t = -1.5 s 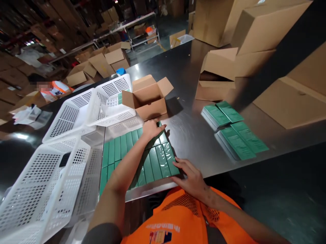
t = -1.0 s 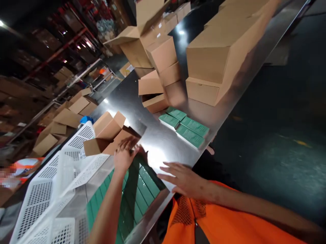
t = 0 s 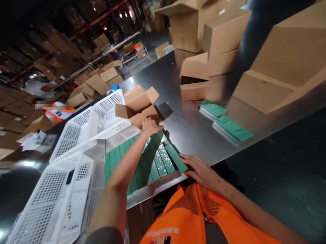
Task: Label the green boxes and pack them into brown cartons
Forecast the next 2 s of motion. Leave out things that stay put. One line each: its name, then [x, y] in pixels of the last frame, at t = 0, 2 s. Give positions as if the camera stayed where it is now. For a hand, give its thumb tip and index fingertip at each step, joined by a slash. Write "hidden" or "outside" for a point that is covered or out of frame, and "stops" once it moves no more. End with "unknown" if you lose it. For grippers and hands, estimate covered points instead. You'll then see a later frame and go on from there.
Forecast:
bunch of green boxes: [223, 118] [177, 145]
right hand: [186, 170]/[179, 159] [186, 165]/[185, 154]

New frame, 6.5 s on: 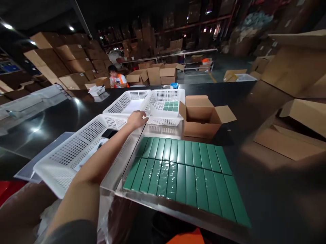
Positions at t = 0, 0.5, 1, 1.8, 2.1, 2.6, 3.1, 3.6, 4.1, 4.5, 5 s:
sheet of QR code labels: hidden hidden [164, 87] [165, 217] [147, 184] [157, 190] [170, 202] [192, 238] [183, 237] [185, 236] [190, 227]
QR code sticker: hidden hidden hidden hidden hidden hidden hidden [236, 223] [232, 189] [231, 192] [229, 191]

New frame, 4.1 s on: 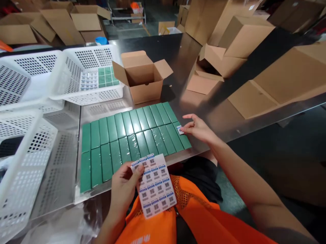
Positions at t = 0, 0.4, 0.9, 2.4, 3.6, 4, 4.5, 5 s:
sheet of QR code labels: [155, 186] [156, 183] [157, 176] [152, 177] [151, 176] [145, 184] [151, 178] [148, 173]
QR code sticker: hidden hidden hidden hidden hidden [138, 182] [156, 137] [154, 137]
left hand: [144, 165]/[141, 168] [146, 162]/[143, 165] [150, 157]/[146, 162] [146, 161]/[147, 163] [142, 160]/[146, 165] [136, 164]/[144, 166] [134, 167]/[142, 168] [130, 164]/[138, 161]
right hand: [179, 129]/[182, 119] [179, 131]/[183, 121] [163, 155]/[163, 151] [152, 159]/[151, 158] [150, 151]/[149, 143] [147, 175]/[145, 181] [155, 136]/[159, 123] [151, 146]/[151, 133]

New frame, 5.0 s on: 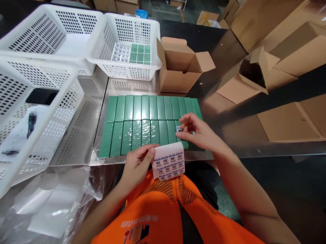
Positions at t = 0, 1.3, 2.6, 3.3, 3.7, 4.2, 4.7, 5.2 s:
sheet of QR code labels: [169, 161] [149, 164] [145, 166] [144, 163] [143, 165] [143, 163] [140, 166] [139, 170]
left hand: [155, 147]/[159, 147] [140, 152]/[137, 158] [138, 152]/[135, 159] [139, 150]/[135, 158] [137, 151]/[133, 159] [138, 150]/[134, 159] [138, 154]/[134, 162] [131, 170]/[131, 177]
right hand: [177, 137]/[179, 123] [171, 126]/[171, 112] [162, 127]/[169, 114] [147, 148]/[146, 142] [154, 123]/[158, 118] [152, 127]/[159, 113] [134, 146]/[136, 146] [142, 124]/[152, 127]

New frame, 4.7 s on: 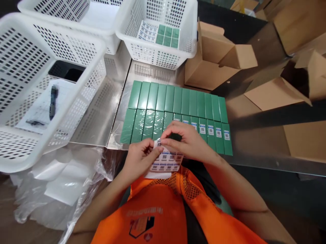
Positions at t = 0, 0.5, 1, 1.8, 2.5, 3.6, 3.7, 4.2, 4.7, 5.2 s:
sheet of QR code labels: [166, 160] [161, 164] [159, 161] [145, 159] [143, 159] [142, 160] [140, 160] [141, 160] [141, 159] [138, 162]
QR code sticker: hidden hidden hidden [166, 141] [159, 121] [156, 120] stops
left hand: [162, 148]/[155, 155] [154, 162]/[151, 168] [151, 159]/[149, 165] [138, 150]/[127, 165] [135, 151]/[129, 164] [134, 153]/[125, 167] [132, 153]/[123, 167] [134, 152]/[126, 166] [135, 152]/[127, 166] [132, 156]/[126, 168]
right hand: [162, 139]/[163, 139] [167, 117]/[175, 122] [167, 118]/[173, 106] [166, 136]/[170, 134] [158, 116]/[161, 120] [149, 113]/[156, 119] [148, 113]/[155, 120] [147, 118]/[146, 101] [147, 137]/[146, 124] [140, 145]/[142, 145]

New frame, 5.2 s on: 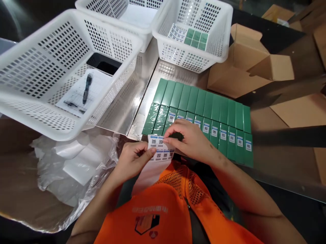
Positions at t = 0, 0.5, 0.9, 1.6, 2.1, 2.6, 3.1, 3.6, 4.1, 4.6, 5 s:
sheet of QR code labels: [159, 155] [150, 156] [149, 159] [167, 157] [165, 152] [191, 150] [229, 147] [241, 156] [218, 151] [208, 150] [206, 150]
QR code sticker: hidden hidden hidden [161, 136] [153, 113] [154, 114] stops
QR code sticker: hidden hidden hidden hidden hidden hidden hidden hidden [266, 132] [213, 102] [211, 104]
left hand: [155, 148]/[147, 159] [143, 148]/[138, 159] [143, 151]/[137, 162] [161, 161]/[143, 169] [152, 166]/[132, 174] unknown
right hand: [164, 139]/[165, 139] [163, 109]/[170, 115] [162, 111]/[168, 115] [162, 125]/[164, 129] [152, 108]/[159, 112] [174, 115]/[167, 114] [250, 134]/[239, 134] [268, 139]/[254, 129] [264, 125]/[260, 126] [215, 100]/[213, 88] [212, 102]/[213, 88]

